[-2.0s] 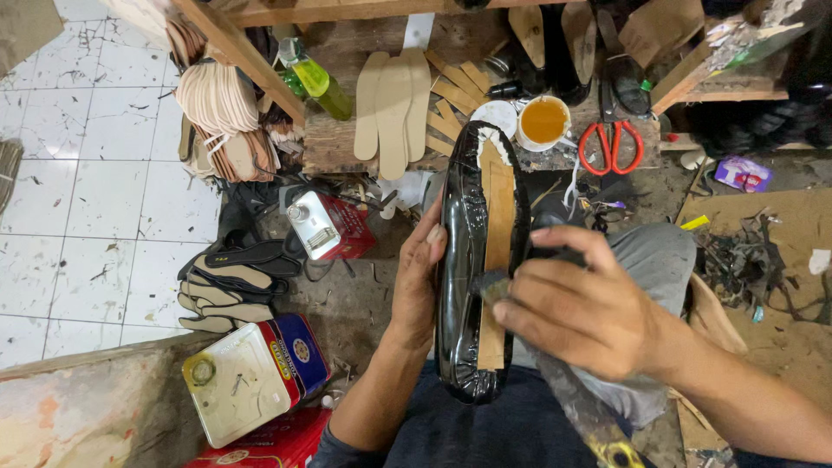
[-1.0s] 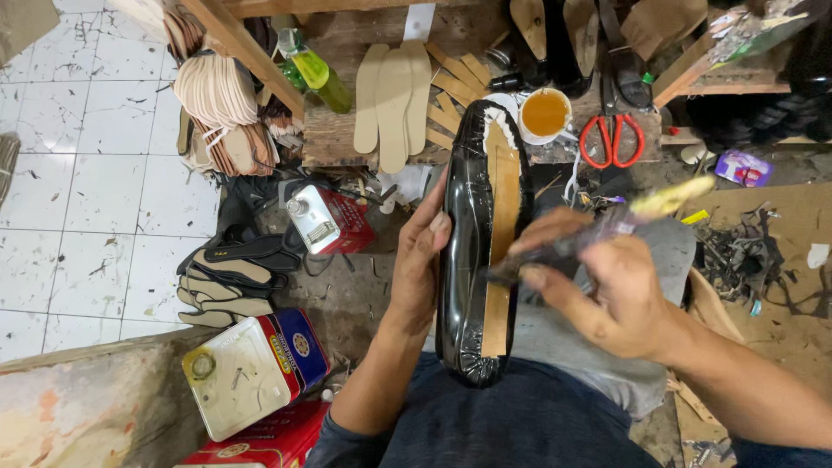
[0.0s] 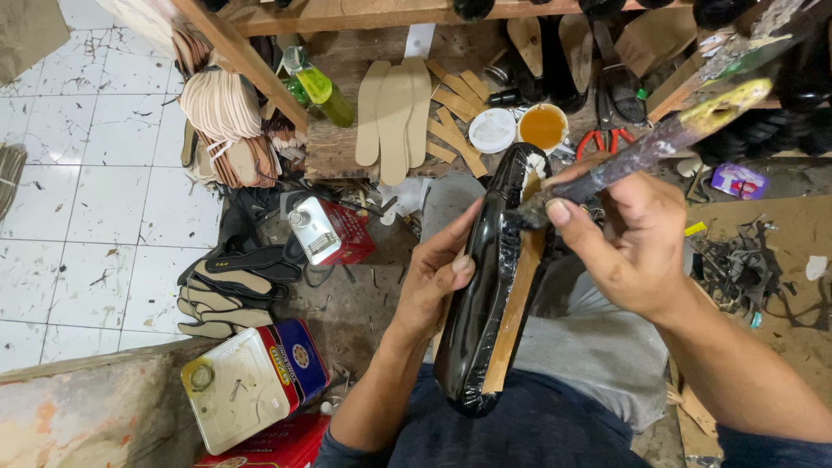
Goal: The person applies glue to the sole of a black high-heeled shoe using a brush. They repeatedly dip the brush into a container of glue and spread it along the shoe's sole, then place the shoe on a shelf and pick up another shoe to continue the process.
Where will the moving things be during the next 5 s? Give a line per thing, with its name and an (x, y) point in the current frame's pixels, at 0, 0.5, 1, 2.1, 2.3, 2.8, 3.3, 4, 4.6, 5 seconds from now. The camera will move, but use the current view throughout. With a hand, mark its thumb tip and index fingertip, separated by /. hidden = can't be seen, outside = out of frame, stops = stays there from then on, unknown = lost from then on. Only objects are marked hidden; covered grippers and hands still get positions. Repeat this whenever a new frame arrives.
long glue brush with yellow handle end: (637, 156) (589, 236) (598, 323) (558, 121) (564, 118) (587, 106) (714, 145) (708, 284) (701, 250) (679, 218)
glossy black shoe on a last: (495, 279) (483, 270) (476, 287) (449, 242) (457, 246) (458, 248) (509, 221) (542, 210) (524, 211) (521, 208)
left hand: (469, 268)/(482, 204) (451, 246)/(473, 195) (435, 254)/(467, 239) (426, 273)/(419, 254) (438, 280)/(420, 244) (449, 291)/(419, 237) (488, 251)/(476, 212) (531, 264)/(518, 240) (514, 254)/(500, 231) (514, 254)/(499, 231)
right hand: (558, 206)/(562, 186) (528, 249)/(526, 221) (535, 345)/(521, 324) (556, 141)/(567, 127) (559, 140)/(574, 128) (565, 136)/(586, 130) (638, 176)/(639, 152) (596, 261)/(606, 235) (603, 282)/(597, 252) (595, 226)/(599, 202)

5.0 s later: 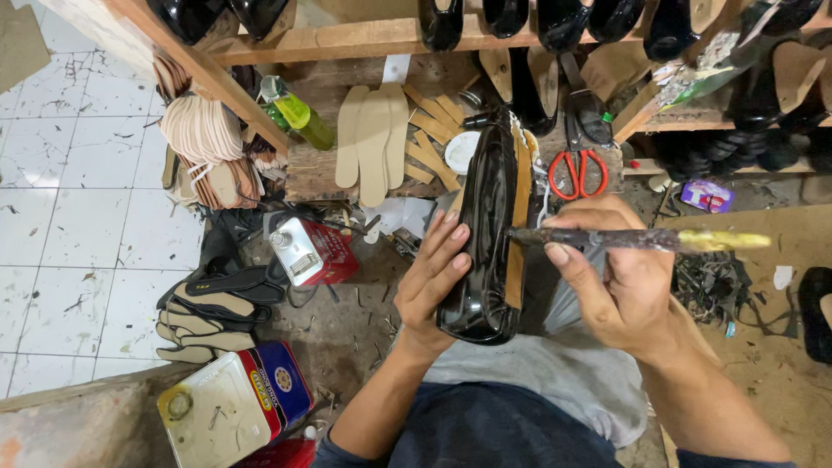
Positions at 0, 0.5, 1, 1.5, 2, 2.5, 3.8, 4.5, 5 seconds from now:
long glue brush with yellow handle end: (634, 239) (641, 318) (640, 118) (528, 144) (536, 146) (620, 223) (653, 298) (652, 287) (645, 336)
glossy black shoe on a last: (490, 230) (490, 231) (468, 235) (443, 248) (442, 245) (486, 217) (497, 226) (500, 230) (510, 255)
left hand: (485, 275)/(469, 253) (481, 274)/(467, 254) (454, 266)/(431, 231) (443, 287)/(405, 240) (440, 278)/(407, 237) (471, 254)/(461, 230) (486, 266)/(479, 241) (489, 271)/(482, 237) (488, 279)/(485, 236)
right hand: (559, 247)/(561, 225) (548, 304)/(547, 283) (574, 150)/(576, 138) (522, 160)/(535, 152) (533, 165)/(544, 157) (553, 239)/(558, 217) (555, 296)/(553, 270) (550, 288)/(553, 262) (556, 294)/(542, 287)

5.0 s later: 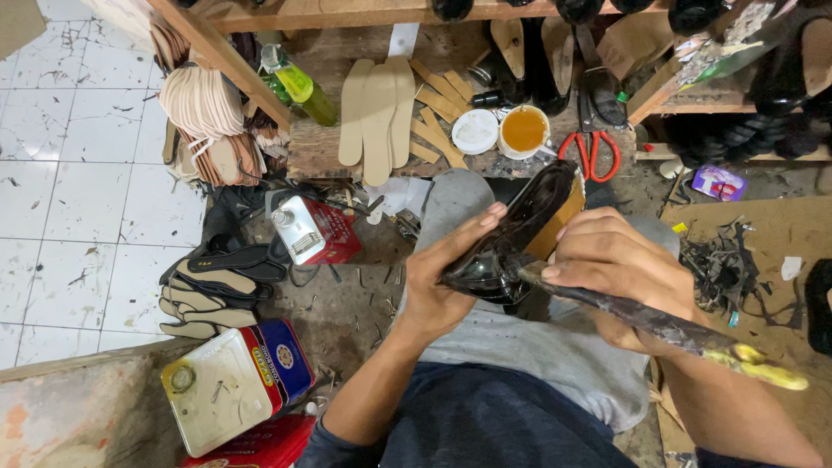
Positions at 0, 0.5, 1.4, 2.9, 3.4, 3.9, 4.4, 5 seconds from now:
long glue brush with yellow handle end: (657, 322) (666, 329) (646, 337) (576, 304) (580, 309) (641, 249) (556, 324) (541, 340)
glossy black shoe on a last: (517, 237) (517, 252) (511, 267) (501, 295) (498, 295) (491, 266) (488, 261) (490, 256)
left hand: (494, 261)/(493, 217) (497, 279)/(501, 219) (510, 302)/(501, 237) (463, 233)/(471, 234) (451, 220)/(481, 229) (455, 212)/(482, 193) (457, 210)/(482, 174) (463, 200)/(482, 169)
right hand: (565, 277)/(551, 269) (576, 278)/(563, 264) (552, 275)/(552, 260) (535, 259)/(534, 237) (530, 265)/(528, 239) (561, 216)/(570, 203) (527, 274)/(519, 251) (512, 280)/(504, 264)

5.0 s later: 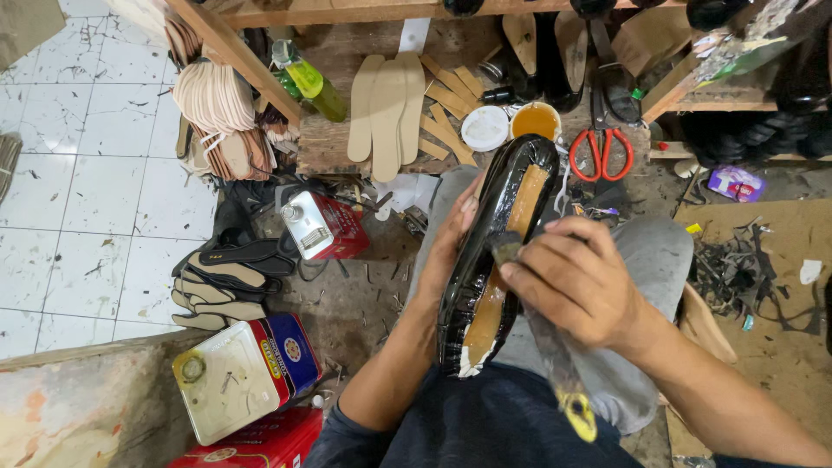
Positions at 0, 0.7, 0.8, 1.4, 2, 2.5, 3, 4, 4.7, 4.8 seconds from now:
long glue brush with yellow handle end: (546, 341) (523, 387) (537, 366) (575, 249) (570, 248) (555, 340) (583, 244) (634, 175) (513, 358) (520, 362)
glossy black shoe on a last: (497, 255) (493, 248) (492, 249) (498, 249) (499, 250) (496, 248) (496, 249) (501, 261) (473, 248) (478, 245)
left hand: (470, 198)/(491, 166) (466, 201)/(488, 166) (463, 200)/(484, 165) (469, 201)/(483, 166) (475, 201)/(482, 168) (469, 196)/(478, 167) (467, 202)/(479, 170) (473, 212)/(492, 177) (449, 201)/(484, 204) (506, 231)/(488, 202)
right hand: (518, 280)/(510, 263) (500, 332)/(488, 316) (505, 312)/(495, 291) (520, 291)/(519, 265) (512, 296)/(512, 274) (504, 319)/(507, 289) (521, 273)/(525, 247) (553, 201)/(562, 187) (482, 341)/(476, 314) (488, 339)/(477, 319)

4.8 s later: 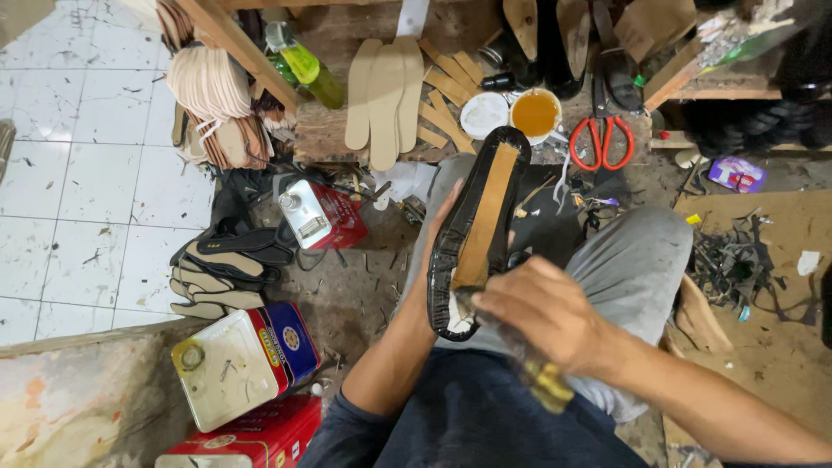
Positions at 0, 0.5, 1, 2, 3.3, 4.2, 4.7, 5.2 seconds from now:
long glue brush with yellow handle end: (517, 351) (578, 181) (468, 385) (632, 200) (648, 242) (630, 237) (637, 243) (687, 242)
glossy black shoe on a last: (477, 234) (480, 241) (473, 221) (567, 221) outside outside stops
glossy black shoe on a last: hidden outside outside outside outside outside outside (512, 242)
left hand: (505, 220)/(487, 191) (457, 189)/(491, 171) (450, 173)/(483, 175) (514, 212)/(492, 187) outside outside (482, 43)/(441, 4) (414, 201)/(457, 214)
right hand: (486, 328)/(475, 308) (537, 177)/(546, 162) (476, 353)/(459, 323) (608, 199)/(604, 219) (610, 249)/(630, 210) (596, 236)/(582, 220) (602, 241)/(600, 218) (559, 262)/(719, 179)

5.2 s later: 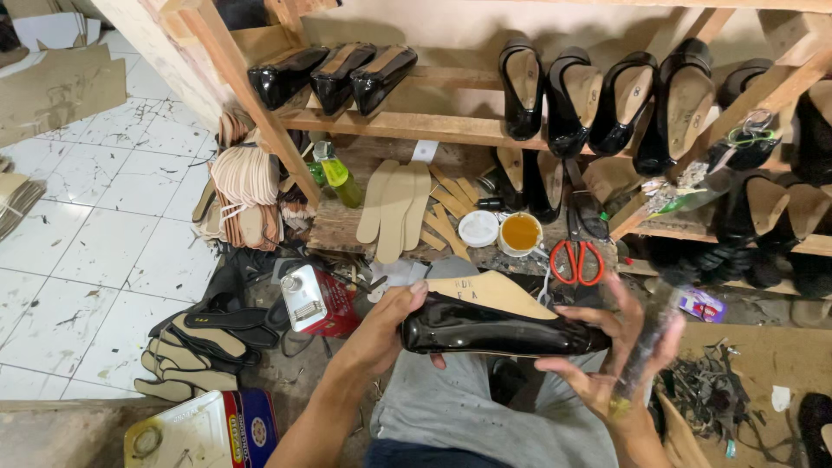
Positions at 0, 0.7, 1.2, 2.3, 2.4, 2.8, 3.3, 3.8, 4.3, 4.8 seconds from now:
long glue brush with yellow handle end: (647, 346) (610, 239) (536, 220) (575, 221) (611, 210) (628, 290) (594, 312) (592, 310) (589, 330) (581, 355)
glossy black shoe on a last: (501, 322) (448, 325) (440, 359) (462, 353) (462, 345) (482, 313) (488, 313) stops
left hand: (415, 289)/(451, 306) (411, 323)/(432, 270) (413, 341)/(441, 322) (438, 331)/(458, 307) (438, 323)/(456, 297) (446, 308)/(469, 269) stops
right hand: (541, 359)/(664, 293) (589, 231)/(581, 235) (529, 235)/(541, 230) (549, 231)/(550, 231) (574, 216)/(571, 215) (562, 279)/(568, 262) (540, 285)/(552, 268) (538, 286)/(549, 268) (538, 301)/(544, 285) (520, 313)/(530, 299)

